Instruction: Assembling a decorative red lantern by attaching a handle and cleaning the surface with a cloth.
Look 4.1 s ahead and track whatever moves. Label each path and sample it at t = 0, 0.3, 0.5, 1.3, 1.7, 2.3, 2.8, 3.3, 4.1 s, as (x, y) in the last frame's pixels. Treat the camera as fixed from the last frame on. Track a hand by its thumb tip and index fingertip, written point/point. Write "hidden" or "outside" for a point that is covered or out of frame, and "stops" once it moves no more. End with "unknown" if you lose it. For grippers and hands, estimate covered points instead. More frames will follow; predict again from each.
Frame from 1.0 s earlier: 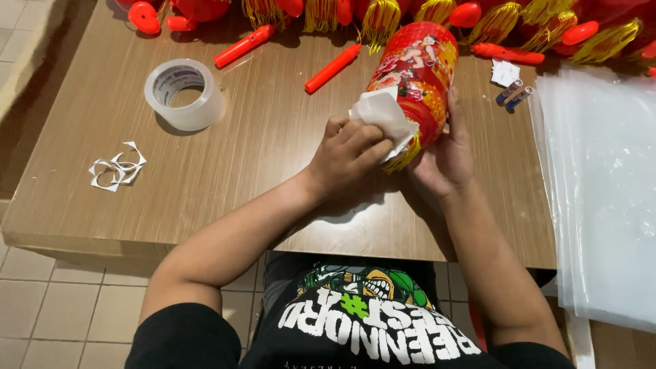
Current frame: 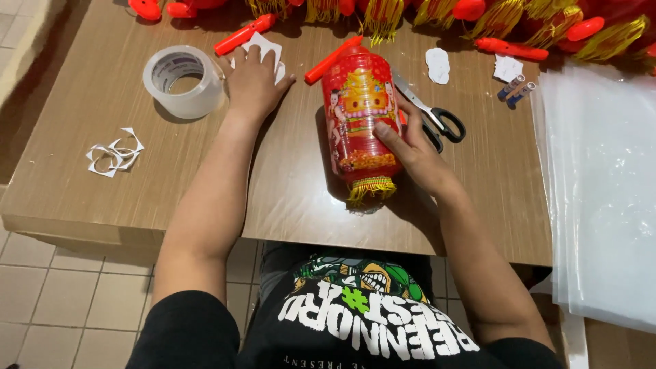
red decorative lantern: (362, 121) (361, 125) (363, 126) (368, 127) (370, 125) (379, 123) (383, 119) (364, 101) (372, 96)
black-handled scissors: (428, 113) (413, 103) (419, 106) (458, 146) (473, 148) (479, 142) (487, 130) stops
left hand: (290, 72)/(271, 54) (310, 70)/(314, 58) (311, 65)/(316, 60) (326, 90)/(329, 80) (323, 96)/(324, 93) (348, 86)/(338, 69) (376, 118)/(380, 92) (340, 81)/(336, 74) (339, 77)/(338, 49)
right hand: (381, 128)/(393, 103) (409, 114)/(412, 105) (417, 125)/(432, 102) (439, 175)/(468, 155) (453, 172)/(481, 159) (462, 163)/(486, 155) (471, 147)/(500, 137) (408, 113)/(411, 106) (544, 142)/(557, 136)

